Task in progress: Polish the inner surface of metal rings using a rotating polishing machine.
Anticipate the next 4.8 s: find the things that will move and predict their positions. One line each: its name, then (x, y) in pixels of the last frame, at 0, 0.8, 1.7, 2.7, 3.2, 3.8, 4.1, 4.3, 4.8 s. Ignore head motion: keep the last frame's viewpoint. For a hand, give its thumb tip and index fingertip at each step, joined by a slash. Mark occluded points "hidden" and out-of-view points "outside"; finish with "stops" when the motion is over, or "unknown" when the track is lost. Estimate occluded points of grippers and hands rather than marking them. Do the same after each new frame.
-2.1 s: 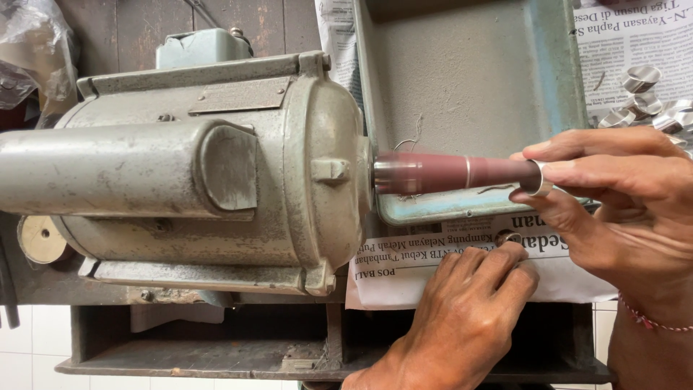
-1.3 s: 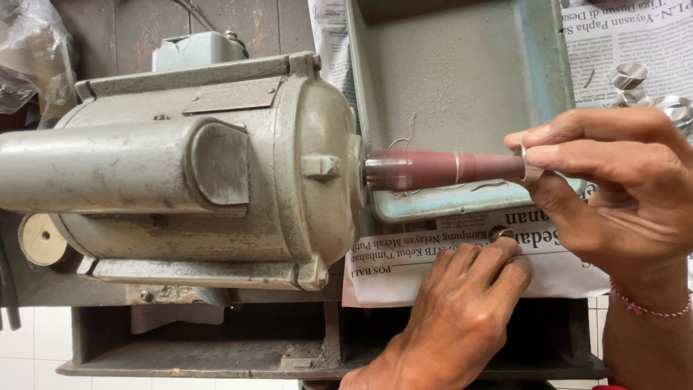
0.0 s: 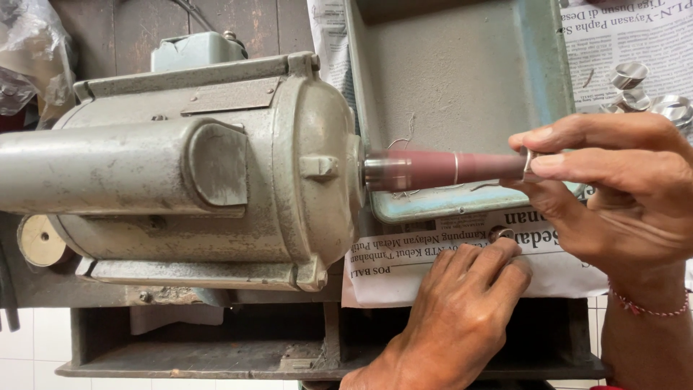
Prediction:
silver metal ring: (531, 166) (528, 174) (536, 171) (540, 158) (550, 175) (571, 174) (617, 160) (612, 167) (618, 178)
right hand: (513, 172)/(547, 171) (516, 182)/(537, 171) (513, 179)/(549, 156) (520, 168)/(550, 133) (530, 180)/(561, 158) (555, 185)/(582, 158) (601, 176)/(640, 145) (591, 184)/(644, 158) (589, 196)/(641, 158)

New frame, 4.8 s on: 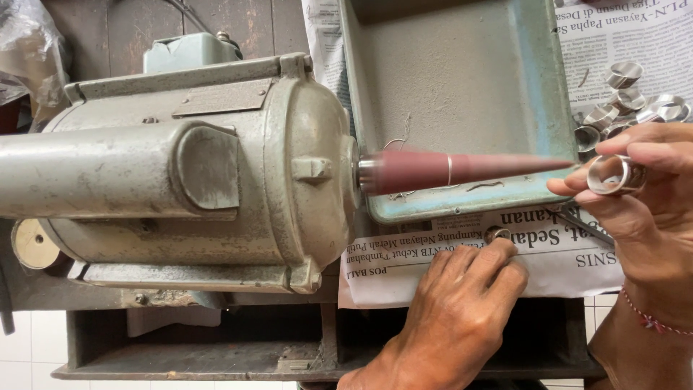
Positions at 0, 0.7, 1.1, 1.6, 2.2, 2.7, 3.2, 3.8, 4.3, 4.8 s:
silver metal ring: (614, 175) (523, 177) (593, 154) (569, 168) (566, 164) (568, 156) (556, 159) (551, 160) (549, 157) (558, 164)
right hand: (585, 194)/(637, 155) (509, 189)/(539, 150) (571, 176)/(608, 138) (559, 186)/(561, 148) (559, 180)/(564, 143) (564, 168)/(575, 140) (536, 175)/(577, 157) (522, 167)/(554, 164) (517, 161)/(546, 170) (542, 175)/(560, 168)

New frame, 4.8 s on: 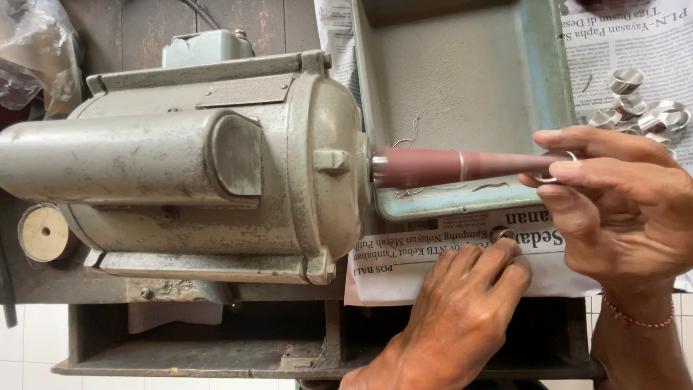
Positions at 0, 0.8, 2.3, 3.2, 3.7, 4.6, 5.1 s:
silver metal ring: (558, 167) (552, 157) (565, 160) (572, 162) (561, 157) stops
right hand: (542, 177)/(560, 171) (529, 162)/(556, 150) (535, 173)/(567, 159) (541, 170)/(570, 154) (537, 161)/(570, 157) (540, 171)/(589, 158) (534, 167)/(591, 153)

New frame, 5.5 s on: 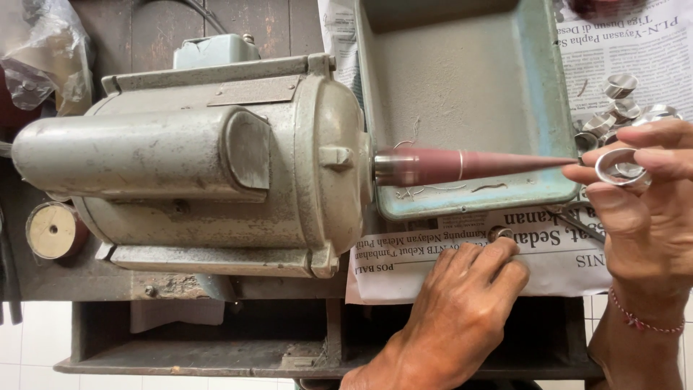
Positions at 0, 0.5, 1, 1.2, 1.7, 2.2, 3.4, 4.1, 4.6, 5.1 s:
silver metal ring: (622, 168) (619, 159) (603, 153) (584, 152) (568, 163) (564, 171) (564, 171) (565, 163) (562, 161) (560, 169)
right hand: (603, 178)/(643, 160) (633, 168)/(636, 135) (591, 165)/(612, 140) (555, 165)/(597, 134) (545, 172)/(586, 143) (547, 179)/(582, 153) (572, 180)/(563, 146) (559, 180)/(572, 145) (552, 181)/(585, 146) (548, 182)/(583, 157)

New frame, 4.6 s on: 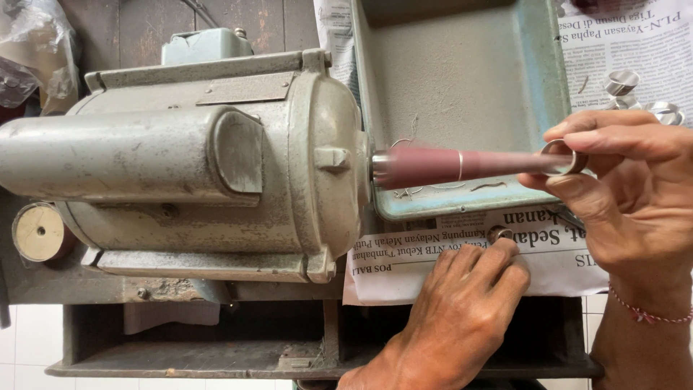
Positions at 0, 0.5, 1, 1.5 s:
right hand: (552, 178)/(586, 143) (548, 179)/(584, 154) (538, 177)/(574, 159) (533, 176)/(574, 169)

